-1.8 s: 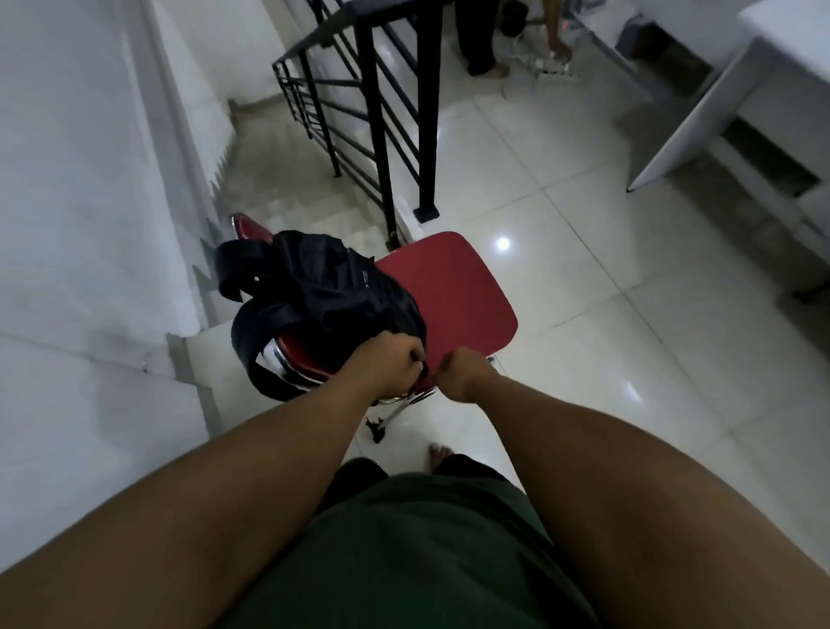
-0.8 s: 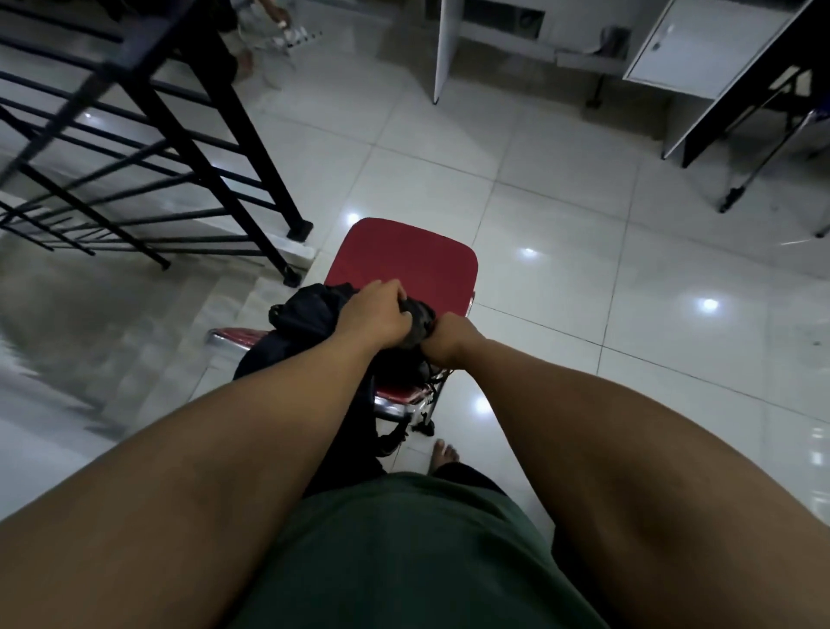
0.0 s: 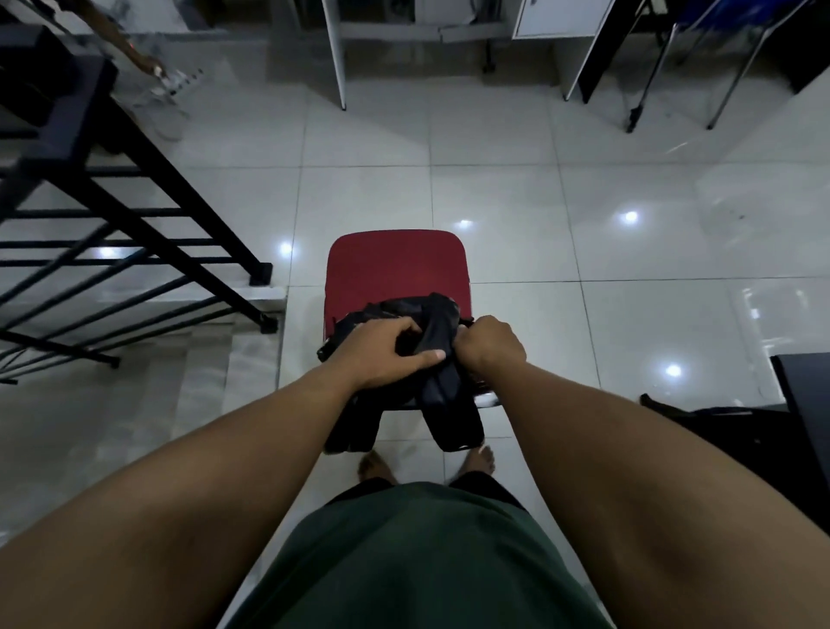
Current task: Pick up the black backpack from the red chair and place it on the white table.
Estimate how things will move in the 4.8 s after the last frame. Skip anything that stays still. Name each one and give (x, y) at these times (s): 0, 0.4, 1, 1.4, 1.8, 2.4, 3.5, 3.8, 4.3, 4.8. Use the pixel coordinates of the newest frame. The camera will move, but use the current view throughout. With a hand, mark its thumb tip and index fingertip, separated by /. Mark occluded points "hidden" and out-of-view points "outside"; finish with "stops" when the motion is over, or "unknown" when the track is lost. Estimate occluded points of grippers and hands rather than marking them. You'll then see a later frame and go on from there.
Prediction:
black backpack: (405, 357) (393, 353) (409, 344) (395, 321) (388, 318) (411, 318) (565, 198) (581, 188) (579, 130) (638, 42)
left hand: (444, 352)/(424, 336) (337, 335)/(305, 349) (388, 314)/(353, 322) (398, 307)/(374, 296) (339, 285)/(368, 265) (402, 270)/(396, 266) (622, 99)/(620, 106) (636, 40)/(621, 64) (596, 44)/(587, 6) outside
right hand: (463, 330)/(473, 337) (398, 328)/(439, 344) (425, 336)/(434, 315) (440, 289)/(437, 279) (426, 278)/(431, 279) (453, 290)/(464, 269) (610, 137)/(633, 115) (645, 92)/(639, 91) (664, 34)/(647, 25) outside

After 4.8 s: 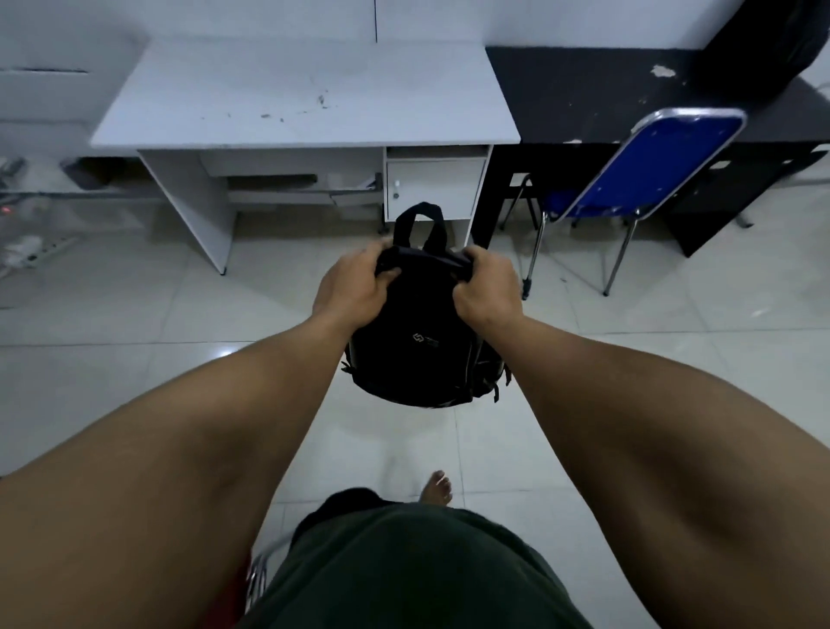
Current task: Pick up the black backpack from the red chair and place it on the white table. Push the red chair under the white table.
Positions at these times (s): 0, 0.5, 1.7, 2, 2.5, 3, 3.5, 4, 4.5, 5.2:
black backpack: (419, 327) (449, 268) (453, 111) (451, 79) (447, 46) (446, 62) (441, 68) (441, 60) (443, 39) (443, 39)
left hand: (392, 268)/(389, 239) (438, 166)/(438, 157) outside outside outside outside outside outside outside (421, 107)/(411, 119)
right hand: (469, 285)/(453, 263) (517, 180)/(499, 160) outside outside outside outside outside outside outside (446, 118)/(456, 112)

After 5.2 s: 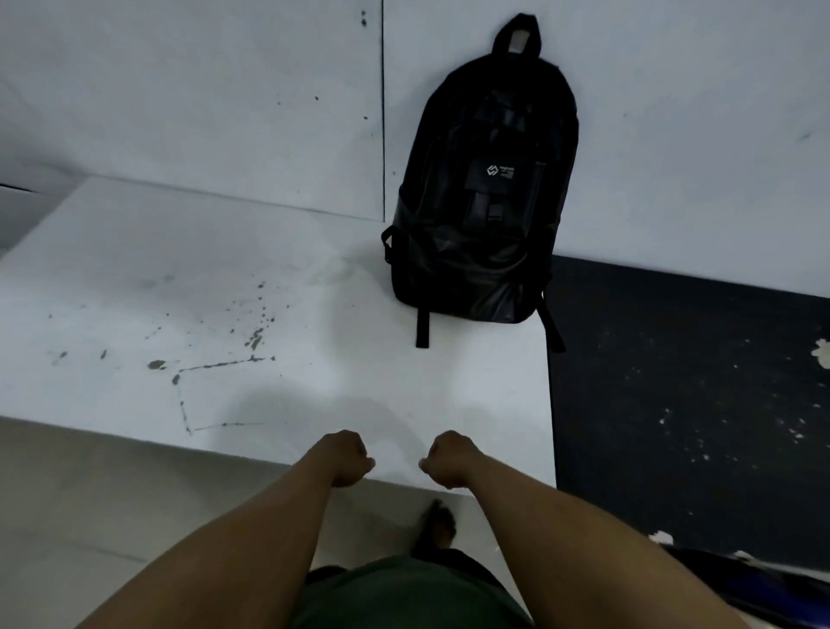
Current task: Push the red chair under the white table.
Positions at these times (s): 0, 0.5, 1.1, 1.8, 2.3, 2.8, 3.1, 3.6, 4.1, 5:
left hand: (375, 457)/(361, 455) (268, 576)/(264, 568) outside outside outside outside unknown
right hand: (424, 463)/(440, 471) (339, 577)/(353, 577) outside outside outside outside unknown

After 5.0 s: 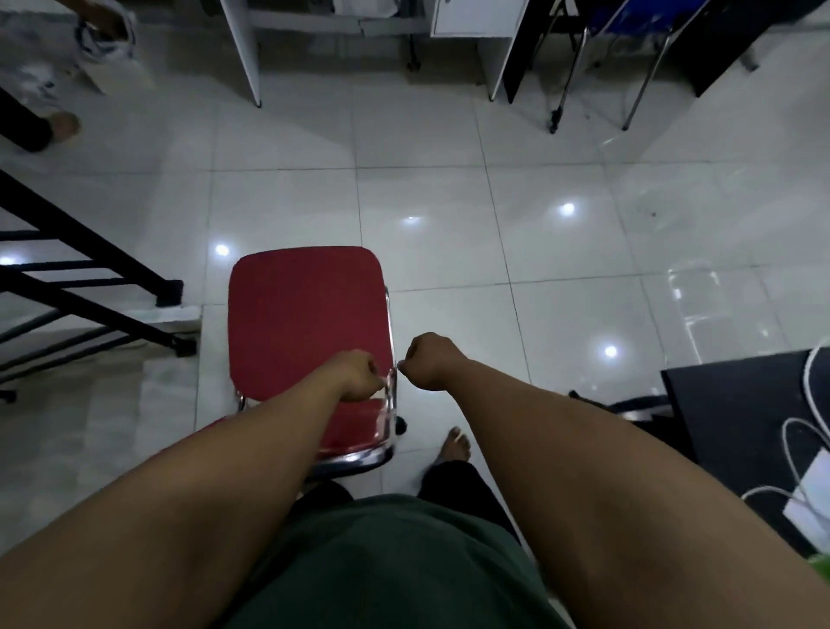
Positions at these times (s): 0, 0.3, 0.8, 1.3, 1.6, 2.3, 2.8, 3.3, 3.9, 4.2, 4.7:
red chair with chrome frame: (311, 344) (311, 344) (311, 344) (305, 340) (309, 330) (318, 297) (324, 268) (330, 246) (337, 212) (340, 195) (341, 169)
left hand: (387, 379)/(373, 381) (319, 413)/(317, 418) (274, 442)/(249, 453) (213, 488)/(242, 440) (210, 479)/(238, 433) (226, 390)/(250, 357) (234, 330)/(262, 305) (239, 285)/(266, 262) (265, 223)/(286, 206) (276, 196)/(296, 180) (290, 158)/(307, 140)
right hand: (398, 362)/(410, 366) (338, 411)/(351, 413) (291, 403)/(323, 433) (319, 462)/(302, 438) (327, 444)/(306, 418) (325, 383)/(312, 368) (325, 333)/(317, 322) (322, 291)/(316, 281) (338, 235)/(337, 227) (348, 209)/(348, 200) (357, 163)/(355, 158)

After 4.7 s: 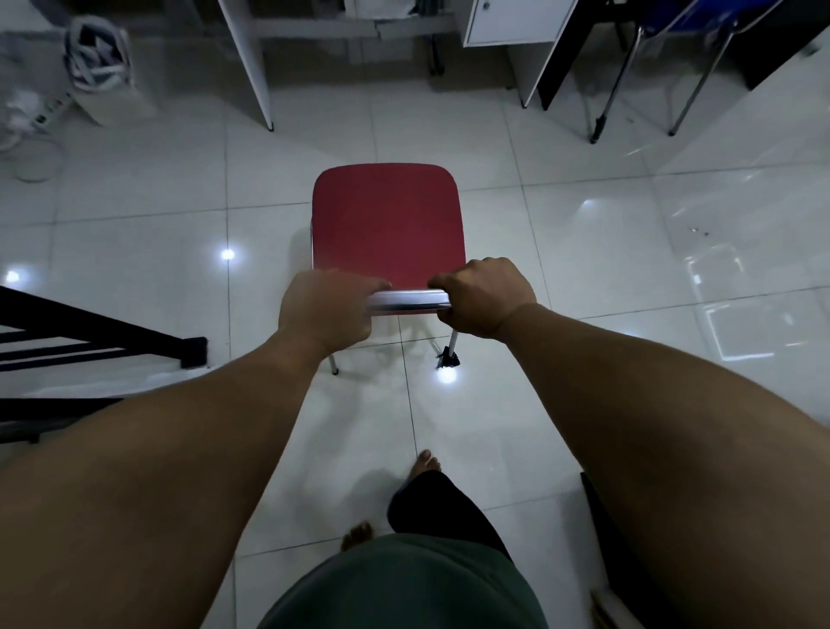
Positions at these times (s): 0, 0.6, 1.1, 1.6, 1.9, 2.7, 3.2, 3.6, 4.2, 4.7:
red chair with chrome frame: (388, 240) (404, 184) (397, 118) (376, 48) (371, 13) outside outside outside outside outside
left hand: (365, 308)/(385, 281) (383, 249)/(391, 227) (379, 185)/(384, 164) (366, 114)/(371, 95) (362, 77)/(365, 64) outside outside outside outside outside
right hand: (444, 302)/(438, 289) (450, 244)/(447, 238) (442, 175)/(442, 174) (424, 105)/(423, 102) (419, 75)/(418, 71) outside outside outside outside outside

